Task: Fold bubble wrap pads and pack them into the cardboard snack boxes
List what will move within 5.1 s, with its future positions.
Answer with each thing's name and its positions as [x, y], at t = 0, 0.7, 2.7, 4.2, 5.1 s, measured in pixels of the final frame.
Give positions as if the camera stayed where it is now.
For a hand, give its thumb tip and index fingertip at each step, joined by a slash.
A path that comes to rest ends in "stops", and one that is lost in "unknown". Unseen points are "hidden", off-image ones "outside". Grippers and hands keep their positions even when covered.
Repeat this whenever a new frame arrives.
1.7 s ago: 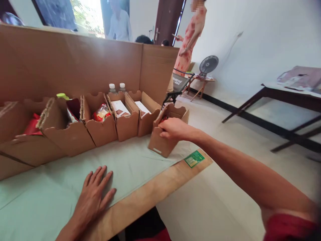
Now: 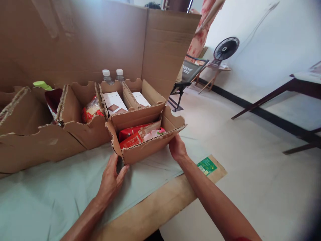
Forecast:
bubble wrap sheet: hidden hidden outside [93, 196] [90, 202]
left hand: [125, 163]/[124, 152] [121, 168]/[125, 156] outside [72, 227]/[76, 204] [77, 236]/[80, 219]
right hand: [173, 129]/[166, 126] [174, 135]/[167, 131] [118, 206]/[115, 199] [103, 236]/[95, 226] [102, 214]/[97, 213]

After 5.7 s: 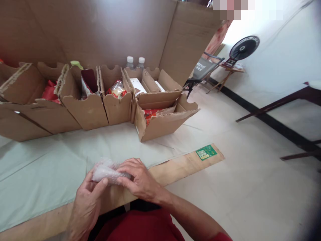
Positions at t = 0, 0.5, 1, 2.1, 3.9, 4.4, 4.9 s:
cardboard box with red snack packets: [163, 116] [163, 116] [162, 120] [159, 119] [195, 130] [196, 117] [181, 93]
bubble wrap sheet: [108, 173] [170, 135] [162, 119] [168, 118] [195, 138] [198, 122] hidden
left hand: [107, 176]/[102, 166] [139, 148]/[135, 127] [153, 134]/[162, 132] [154, 133]/[141, 117] [172, 170]/[174, 150] [156, 169]/[162, 158] [156, 168]/[162, 158]
right hand: [118, 177]/[116, 169] [179, 139]/[174, 137] [167, 113]/[168, 115] [183, 125]/[183, 114] [227, 137]/[208, 125] [195, 135]/[196, 129] [186, 109]/[183, 101]

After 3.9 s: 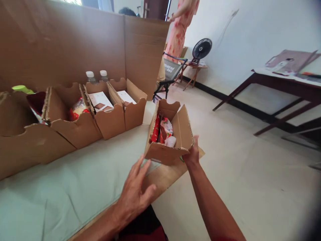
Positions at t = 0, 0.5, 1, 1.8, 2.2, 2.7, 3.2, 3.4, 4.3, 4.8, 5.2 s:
cardboard box with red snack packets: [169, 133] [167, 120] [151, 98] [146, 96] stops
cardboard box with a white carton: [128, 102] [128, 102] [128, 102] [130, 107] [172, 145] [123, 146] [86, 143] [69, 144] [76, 142] [71, 145] [71, 145]
bubble wrap sheet: [170, 141] [171, 124] hidden hidden hidden hidden hidden hidden hidden hidden hidden
left hand: [150, 183]/[149, 160] [138, 184]/[142, 171] [137, 184]/[142, 170] [133, 177]/[134, 163] [131, 166]/[122, 146] [107, 170]/[98, 157] [80, 173]/[76, 167] [78, 173]/[75, 165] [66, 175]/[56, 161] outside outside
right hand: [195, 135]/[179, 125] [169, 138]/[171, 130] [159, 112]/[155, 105] [143, 117]/[140, 117] [210, 162]/[213, 142] [149, 162]/[148, 146] [110, 142]/[110, 124] [94, 155]/[110, 140] [116, 153]/[120, 144] [121, 157]/[127, 147] [120, 157]/[126, 147]

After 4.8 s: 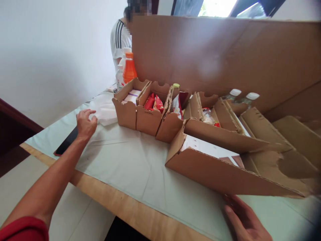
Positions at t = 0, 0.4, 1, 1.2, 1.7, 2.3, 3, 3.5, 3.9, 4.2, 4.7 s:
long bubble wrap strip: [103, 109] [105, 112] [146, 178] [177, 212] [199, 229] [191, 211] [201, 217] [188, 222] [139, 192] [139, 184] [146, 193]
left hand: [95, 116]/[97, 112] [104, 109]/[102, 109] [130, 174]/[131, 174] [147, 191]/[149, 190] [174, 208]/[174, 201] [155, 180]/[153, 168] [162, 198]/[165, 191] [144, 209]/[145, 190] [121, 205]/[121, 185] [113, 230]/[124, 195] [116, 224]/[125, 190]
right hand: [223, 202]/[226, 193] [222, 201]/[226, 194] [193, 237]/[200, 194] [189, 234]/[183, 191] outside/[222, 239] [264, 238]/[270, 229] outside outside [146, 144]/[142, 136] [172, 227]/[153, 203] [146, 231]/[140, 215]

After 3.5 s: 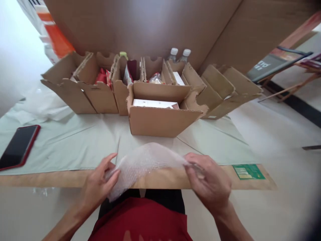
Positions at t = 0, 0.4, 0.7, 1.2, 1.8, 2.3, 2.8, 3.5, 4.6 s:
long bubble wrap strip: [146, 159] [107, 156] [112, 154] [117, 157] [118, 145] [115, 144] [114, 144] [114, 149] [128, 167]
left hand: [116, 169]/[115, 156] [93, 174]/[95, 163] [92, 194]/[99, 168] [92, 189]/[98, 164] [105, 161]/[103, 149] [105, 168]/[108, 156] [106, 164]/[107, 153] [106, 162]/[107, 151] [125, 170]/[127, 162]
right hand: [186, 162]/[184, 162] [94, 115]/[88, 108] [141, 170]/[122, 161] [120, 181]/[113, 174] [136, 163]/[133, 154] [121, 166]/[115, 165] [121, 165]/[115, 163] [120, 160]/[116, 156] [128, 184]/[126, 151]

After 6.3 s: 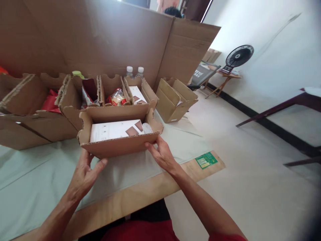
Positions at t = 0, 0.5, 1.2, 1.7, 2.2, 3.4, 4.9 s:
cardboard box with a white carton: [120, 131] [141, 121] [147, 144] [140, 146] hidden [163, 106] [163, 100]
long bubble wrap strip: [147, 128] [170, 117] [172, 144] [167, 153] hidden hidden hidden
left hand: [106, 159]/[97, 141] [109, 170]/[91, 140] [127, 164]/[118, 146] [127, 164]/[119, 153] [128, 164]/[120, 148] [131, 168]/[130, 156] [129, 167]/[131, 158]
right hand: [146, 145]/[146, 141] [159, 143]/[160, 133] [168, 164]/[171, 157] unknown

